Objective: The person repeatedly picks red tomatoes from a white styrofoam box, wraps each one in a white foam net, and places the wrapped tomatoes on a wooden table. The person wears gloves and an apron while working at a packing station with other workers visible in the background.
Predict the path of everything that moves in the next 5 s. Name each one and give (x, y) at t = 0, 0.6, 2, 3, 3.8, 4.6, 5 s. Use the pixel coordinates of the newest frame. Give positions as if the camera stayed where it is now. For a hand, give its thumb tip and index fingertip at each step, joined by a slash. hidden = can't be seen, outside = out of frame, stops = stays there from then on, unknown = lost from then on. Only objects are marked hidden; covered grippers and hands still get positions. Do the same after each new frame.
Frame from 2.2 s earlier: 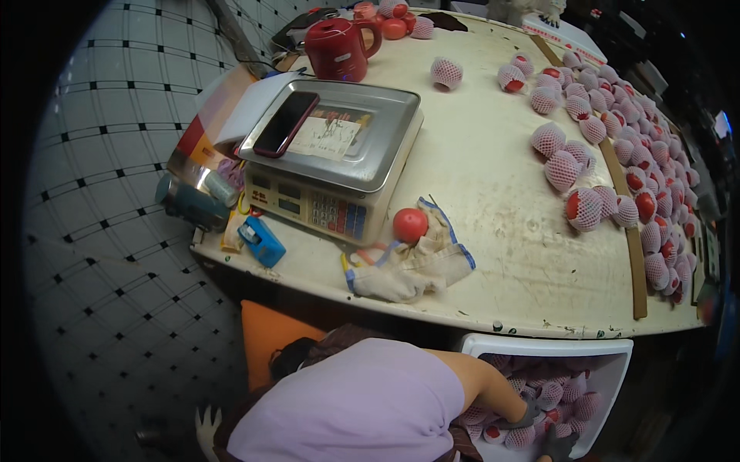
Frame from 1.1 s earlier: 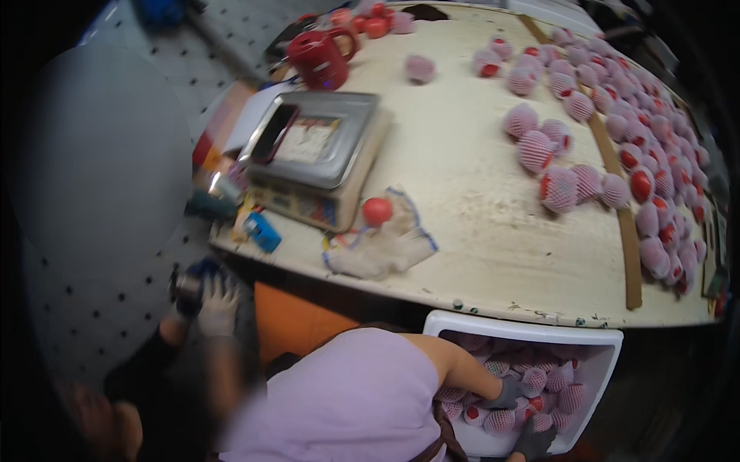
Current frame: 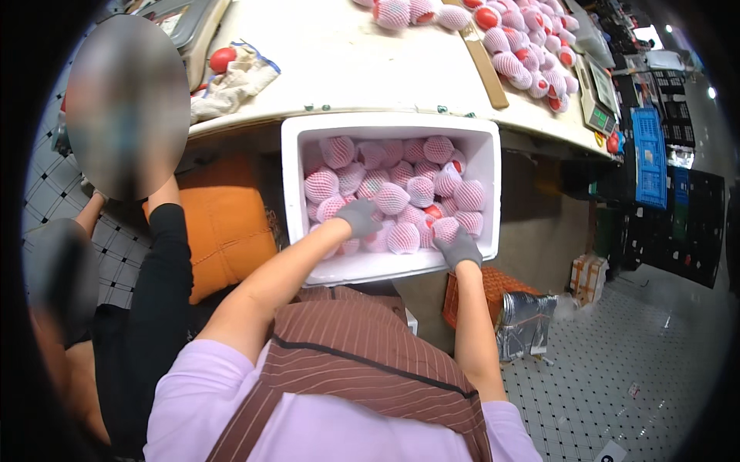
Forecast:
red tomato: hidden hidden (531, 242) (527, 252) (550, 257) (535, 246) (555, 249)
white foam net: hidden hidden (507, 206) (556, 236) (548, 211) (543, 208) (571, 232)
left hand: (381, 229)/(375, 214) (390, 206)/(381, 182) (452, 218)/(436, 164) (456, 198)/(438, 188) (465, 196)/(467, 181) (443, 181)/(457, 187) (448, 186)/(452, 207)
right hand: (435, 241)/(462, 230) (427, 229)/(428, 212) (471, 165)/(458, 168) (466, 202)/(458, 191) (499, 181)/(497, 167) (475, 171)/(455, 167) (471, 209)/(465, 181)

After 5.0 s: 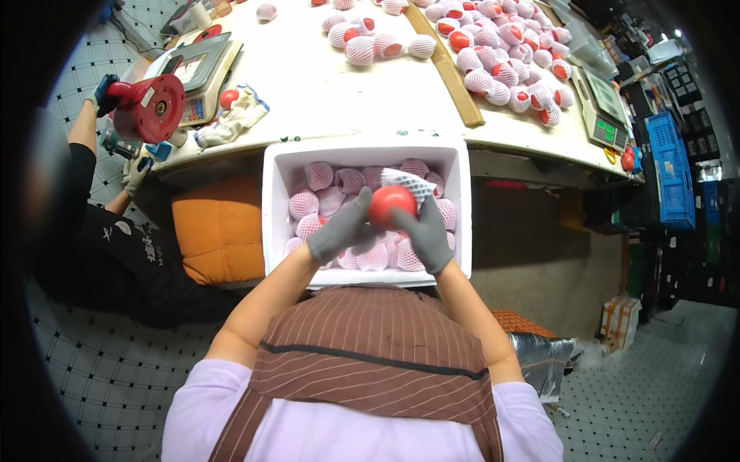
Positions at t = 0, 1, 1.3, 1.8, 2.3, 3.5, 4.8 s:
red tomato: (392, 207) (398, 197) (401, 200) (417, 185) (518, 147) (520, 121) (520, 121)
white foam net: (409, 184) (422, 181) (403, 180) (414, 181) (515, 145) (521, 121) (521, 121)
tomato in foam net: hidden hidden hidden hidden (346, 207) (360, 184) hidden
orange cushioned stool: (220, 231) (220, 231) (220, 231) (220, 231) (220, 231) (220, 231) (237, 233)
left hand: (367, 187)/(388, 213) (378, 179)/(398, 181) (392, 220)/(397, 204) (402, 204)/(396, 194) (363, 210)/(356, 203) (364, 193)/(345, 161) (201, 284)/(210, 290)
right hand: (391, 208)/(398, 187) (384, 218)/(408, 186) (426, 193)/(408, 181) (413, 191)/(425, 171) (532, 140)/(517, 134) (372, 170)/(355, 181) (256, 246)/(258, 241)

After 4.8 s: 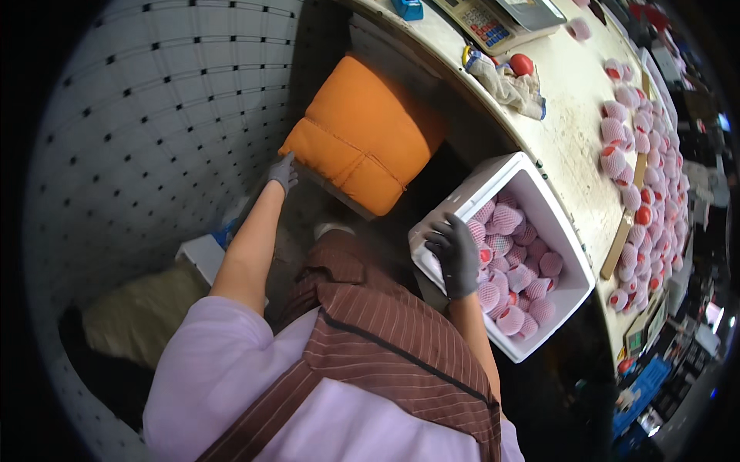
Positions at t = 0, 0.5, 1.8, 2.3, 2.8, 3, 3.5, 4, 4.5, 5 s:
orange cushioned stool: (362, 135) (367, 138) (377, 165) (355, 142) (338, 133) (338, 133) (339, 101) hidden hidden hidden
left hand: (292, 152)/(291, 162) (321, 140)/(305, 119) (326, 168)/(318, 139) (298, 147)/(299, 140) (339, 168)/(372, 141) (345, 175)/(379, 151) (360, 148)/(358, 144) (406, 120)/(403, 121) (464, 209)/(467, 212) (460, 231)/(476, 257)
right hand: (453, 227)/(444, 214) (386, 195)/(399, 207) (390, 233)/(397, 242) (359, 210)/(367, 211) (342, 205)/(355, 202) (368, 254)/(376, 254) (361, 301)/(356, 299) (343, 252)/(342, 254) (379, 268)/(379, 270) (436, 312)/(442, 310)

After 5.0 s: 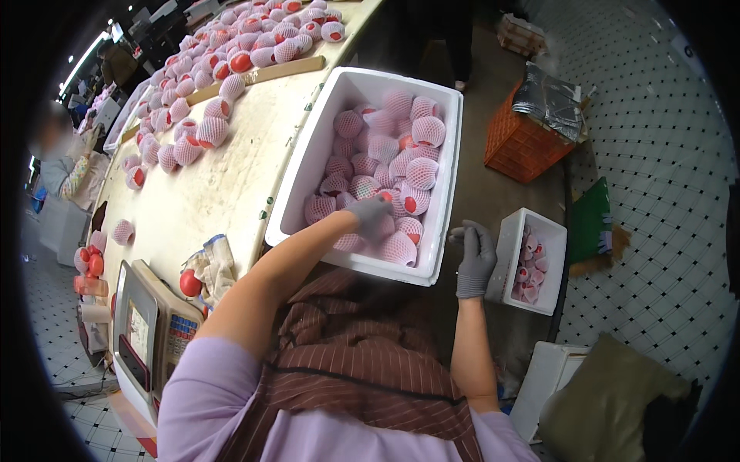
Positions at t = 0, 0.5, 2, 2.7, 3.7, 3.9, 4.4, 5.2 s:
red tomato: (377, 222) (358, 237) (341, 225) (343, 222) (357, 230) (370, 227) (369, 229) (279, 119)
white foam net: (377, 223) (358, 237) (387, 220) (438, 189) (412, 204) (390, 207) (357, 258) (279, 119)
left hand: (377, 240)/(390, 206) (352, 231)/(381, 216) (317, 215)/(354, 211) (319, 213)/(349, 199) (333, 233)/(362, 202) (341, 220)/(353, 217) (355, 247)/(369, 230) (260, 110)/(282, 104)
right hand: (469, 229)/(464, 221) (354, 267)/(365, 215) (433, 206)/(400, 193) (448, 206)/(448, 190) (394, 229)/(397, 208) (356, 247)/(379, 208) (406, 213)/(373, 205) (370, 223)/(378, 198)

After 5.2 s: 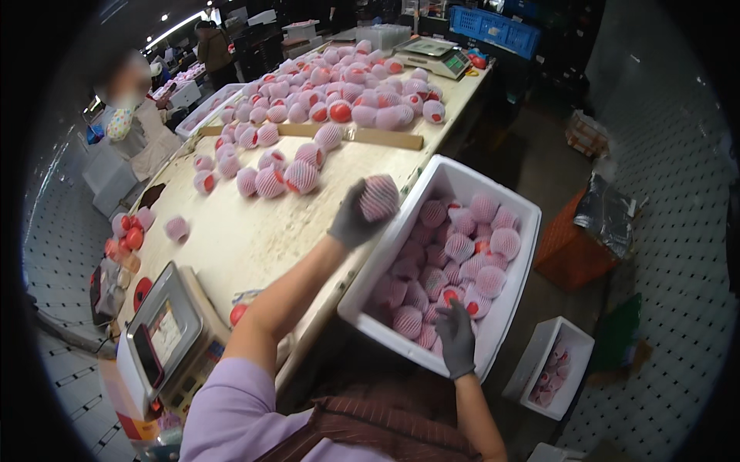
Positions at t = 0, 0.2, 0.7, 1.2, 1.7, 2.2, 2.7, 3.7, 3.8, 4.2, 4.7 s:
red tomato: (378, 198) (372, 132) hidden hidden hidden hidden hidden hidden hidden hidden hidden
white foam net: (378, 198) (372, 132) hidden hidden hidden hidden hidden hidden hidden hidden hidden
red tomato: hidden hidden hidden hidden (448, 253) (457, 332) (440, 334) (433, 339) stops
white foam net: hidden hidden hidden hidden (448, 253) (463, 325) (464, 333) (464, 338) (475, 336) (464, 332) (460, 333)
left hand: (362, 182)/(383, 182) (356, 117)/(371, 124) (447, 181)/(446, 183) (454, 252)/(453, 236) (459, 253)/(432, 236) (456, 349)/(467, 308) (448, 350)/(440, 305) (436, 338)/(440, 322) (434, 353)/(445, 334) (432, 346)/(429, 322) (423, 321)/(441, 328)
right hand: (438, 323)/(450, 301) (443, 329)/(450, 317) (452, 325)/(456, 317) (469, 337)/(473, 330) (465, 341)/(468, 337) (469, 325)/(473, 308) (496, 325)/(478, 313) (440, 349)/(454, 325) (457, 342)/(462, 325) (447, 339)/(451, 321) (416, 349)/(445, 324)

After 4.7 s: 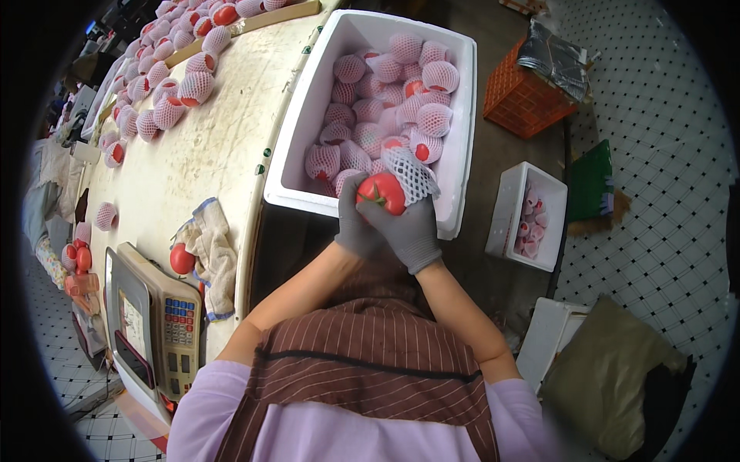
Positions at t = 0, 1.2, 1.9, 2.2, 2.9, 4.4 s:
red tomato: (380, 195) (431, 189) (543, 223) hidden hidden hidden
white foam net: (410, 174) (403, 184) (542, 218) hidden hidden hidden
red tomato: hidden hidden (418, 154) (400, 152) (389, 146) (364, 193)
white foam net: hidden hidden (418, 154) (402, 154) (389, 146) (418, 183)
left hand: (361, 173)/(386, 175) (395, 170)/(393, 170) (397, 205)/(397, 192) (392, 150)/(390, 135) (383, 164)/(388, 124) (337, 184)/(371, 171)
right hand: (362, 207)/(390, 169) (474, 171)/(426, 160) (561, 221)/(554, 207) (558, 204)/(548, 194) (496, 176)/(488, 169) (451, 151)/(434, 155)

